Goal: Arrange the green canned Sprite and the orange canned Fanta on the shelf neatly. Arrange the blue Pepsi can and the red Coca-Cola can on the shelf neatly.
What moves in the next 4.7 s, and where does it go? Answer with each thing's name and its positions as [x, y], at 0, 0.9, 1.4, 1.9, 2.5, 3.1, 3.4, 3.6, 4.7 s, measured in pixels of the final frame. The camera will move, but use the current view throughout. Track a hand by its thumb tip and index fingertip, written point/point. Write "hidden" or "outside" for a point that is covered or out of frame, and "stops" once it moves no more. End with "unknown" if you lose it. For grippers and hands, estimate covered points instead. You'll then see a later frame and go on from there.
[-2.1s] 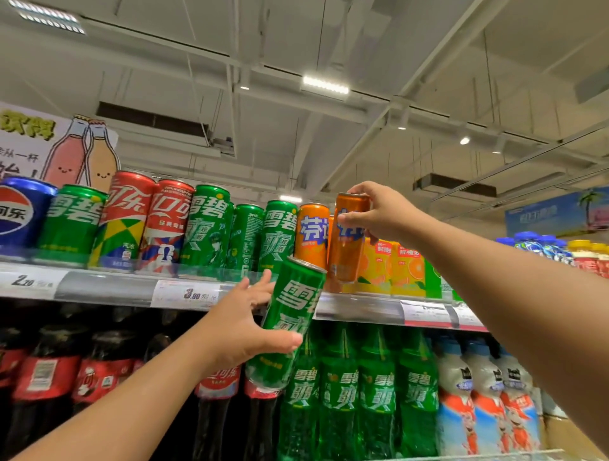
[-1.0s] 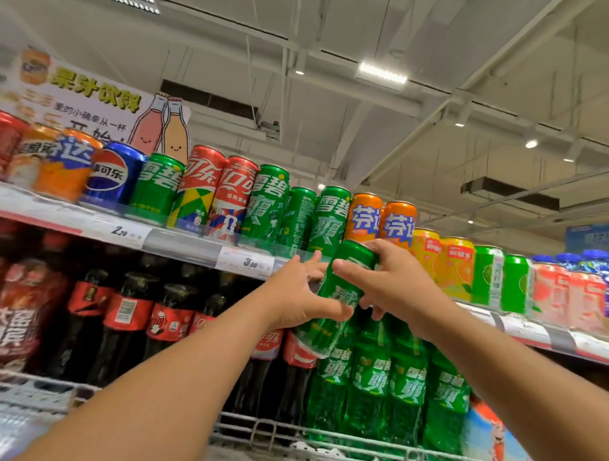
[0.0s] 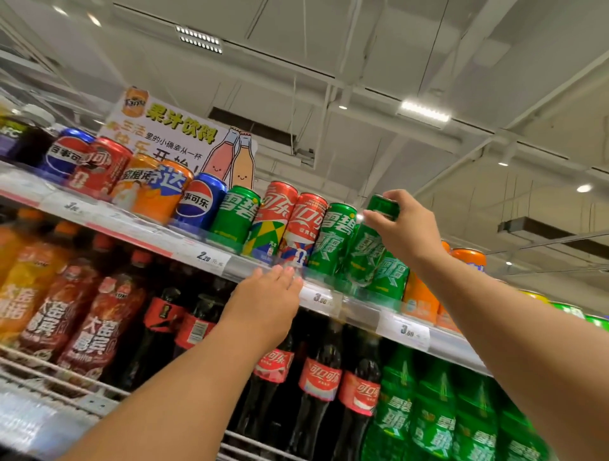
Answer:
tall green Sprite can: [367, 241] [361, 252] stops
left hand: [282, 300]/[301, 263] [280, 306]/[302, 264] [273, 324]/[291, 286] [247, 317]/[284, 266] [145, 273]/[179, 220] [149, 283]/[166, 218] [119, 270]/[145, 216] [63, 250]/[80, 187] [61, 242]/[92, 193]
right hand: [364, 209]/[381, 196] [346, 259]/[368, 215] [314, 345]/[325, 294] [310, 348]/[326, 286] [310, 354]/[329, 288] [165, 287]/[177, 227] [165, 290]/[178, 230] [163, 292]/[179, 234] [147, 250]/[165, 239]

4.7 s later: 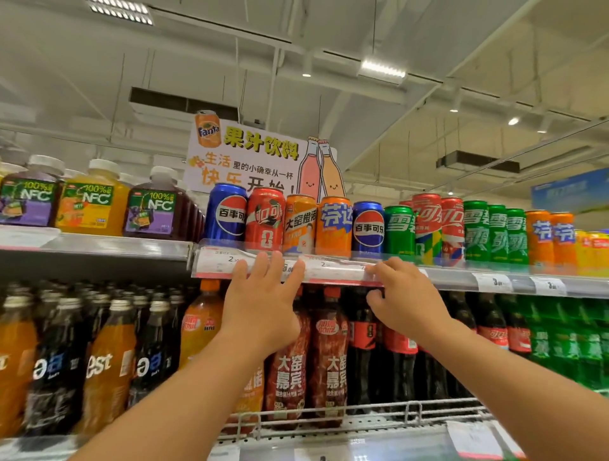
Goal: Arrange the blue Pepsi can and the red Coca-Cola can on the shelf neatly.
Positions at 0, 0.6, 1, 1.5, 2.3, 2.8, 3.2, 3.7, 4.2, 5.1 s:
blue Pepsi can: [368, 230] [368, 230] [370, 228] [367, 227] [265, 270] [267, 266] [268, 265] [304, 249] [370, 272] [372, 271]
red Coca-Cola can: [265, 220] [265, 220] [265, 220] [265, 220] [265, 220] [263, 204] [266, 204] [383, 180] [376, 212] [367, 232]
left hand: [292, 305]/[300, 250] [290, 310]/[302, 254] [288, 314]/[302, 254] [342, 286]/[324, 233] [288, 299]/[274, 264] [291, 285]/[272, 260] [292, 285]/[273, 262] [330, 266]/[301, 256] [392, 294]/[372, 268] [398, 291]/[370, 272]
right hand: [373, 287]/[369, 272] [355, 214]/[369, 202] [351, 217]/[375, 206] [349, 215]/[368, 191] [289, 190]/[287, 177] [251, 203]/[271, 184] [251, 203]/[264, 186] [374, 162]/[377, 147] [368, 194]/[374, 188] [355, 225]/[366, 214]

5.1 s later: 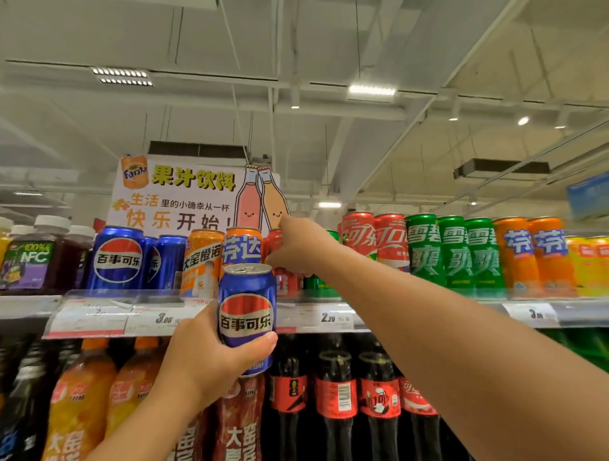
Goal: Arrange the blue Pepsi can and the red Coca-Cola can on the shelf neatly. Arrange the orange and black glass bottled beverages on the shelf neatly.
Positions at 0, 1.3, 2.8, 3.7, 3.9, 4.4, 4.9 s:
blue Pepsi can: [247, 317] [137, 234] [149, 258] stops
left hand: [272, 344]/[257, 317] [79, 382]/[103, 309] [85, 378]/[100, 296] outside outside outside outside
right hand: [264, 257]/[278, 243] [130, 218]/[155, 194] [134, 354]/[131, 306] outside outside outside outside

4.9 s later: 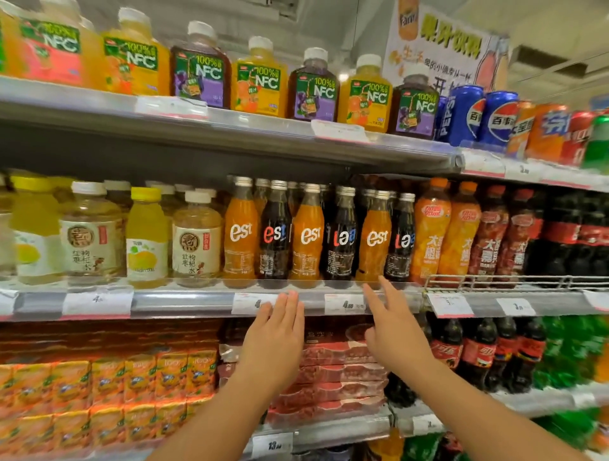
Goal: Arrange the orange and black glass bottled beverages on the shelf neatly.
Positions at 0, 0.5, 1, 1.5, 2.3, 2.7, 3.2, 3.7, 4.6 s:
black est glass bottle: [275, 234] [275, 234] [280, 239] [281, 239] [299, 225] [305, 295] [195, 369] [98, 354] [142, 348]
orange est glass bottle: [375, 238] [375, 238] [375, 238] [371, 241] [402, 233] [412, 293] [336, 327] [273, 294] [274, 228]
left hand: [294, 338]/[300, 294] [291, 204]/[286, 172] [300, 191]/[283, 168] [297, 193]/[286, 178] [312, 183]/[303, 168] [330, 227]/[320, 225] [222, 294]/[212, 280] [129, 281]/[127, 273] [168, 273]/[170, 270]
right hand: [369, 322]/[365, 278] [365, 333]/[363, 285] [365, 322]/[360, 281] [369, 194]/[379, 179] [408, 186]/[413, 195] [418, 234]/[418, 248] [325, 263]/[332, 274] [252, 217]/[275, 240] [264, 173]/[277, 186]

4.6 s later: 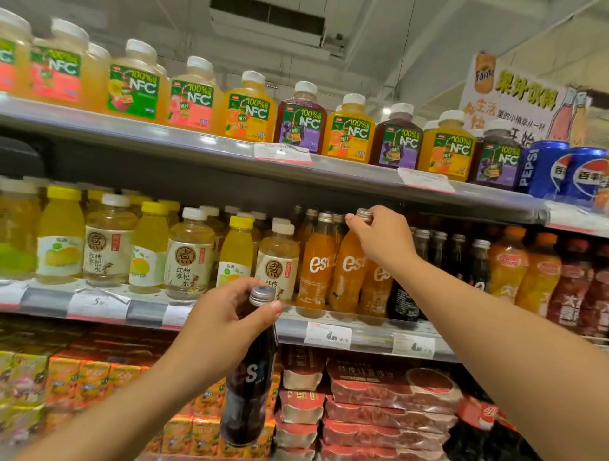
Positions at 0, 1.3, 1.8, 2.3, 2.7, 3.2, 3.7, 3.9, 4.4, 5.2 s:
black est glass bottle: [250, 369] [287, 375] [394, 413] [494, 395] [491, 272] [445, 274] [435, 282] [435, 282] [441, 282] [441, 279]
left hand: [281, 303]/[281, 300] [322, 314]/[320, 306] [425, 342]/[417, 333] [532, 335]/[503, 316] [390, 378]/[384, 321] [378, 382]/[383, 322] [380, 390]/[384, 322] [380, 388]/[385, 322] [378, 388]/[385, 323] [367, 381]/[379, 326]
right hand: [349, 212]/[358, 224] [309, 367]/[308, 328] [366, 409]/[386, 369] [476, 391]/[488, 354] [489, 271]/[498, 249] [440, 272]/[455, 244] [431, 278]/[451, 240] [428, 284]/[453, 239] [431, 286]/[462, 243] [416, 391]/[408, 348]

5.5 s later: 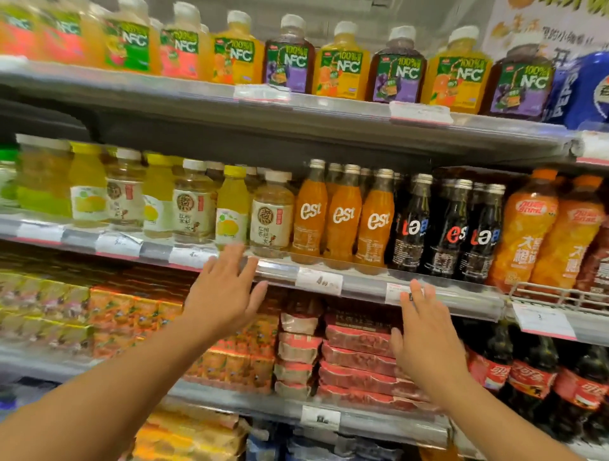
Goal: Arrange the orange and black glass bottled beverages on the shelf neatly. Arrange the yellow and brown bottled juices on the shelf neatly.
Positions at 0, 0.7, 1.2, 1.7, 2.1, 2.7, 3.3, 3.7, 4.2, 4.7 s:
pale brown drink bottle with white cap: [126, 188] [126, 188] [126, 188] [126, 188] [126, 188] [126, 188] [118, 193] [96, 176] [54, 179] outside
yellow juice bottle with yellow cap: [232, 208] [232, 208] [232, 208] [232, 208] [232, 208] [232, 208] [232, 208] [246, 214] [236, 189] [118, 174]
left hand: [268, 279]/[254, 259] [200, 282]/[200, 250] [200, 283]/[200, 248] [107, 267]/[116, 239] [113, 267]/[121, 236] [142, 168]/[142, 143] [118, 161]/[115, 149] [84, 138]/[82, 130] [44, 129]/[45, 122] outside
right hand: [392, 325]/[402, 287] [246, 306]/[264, 273] [248, 304]/[262, 271] [237, 297]/[267, 271] [172, 270]/[194, 250] [178, 252]/[195, 262] [174, 251]/[190, 262] [224, 161]/[249, 141] [191, 152]/[215, 139] [45, 115]/[78, 106]

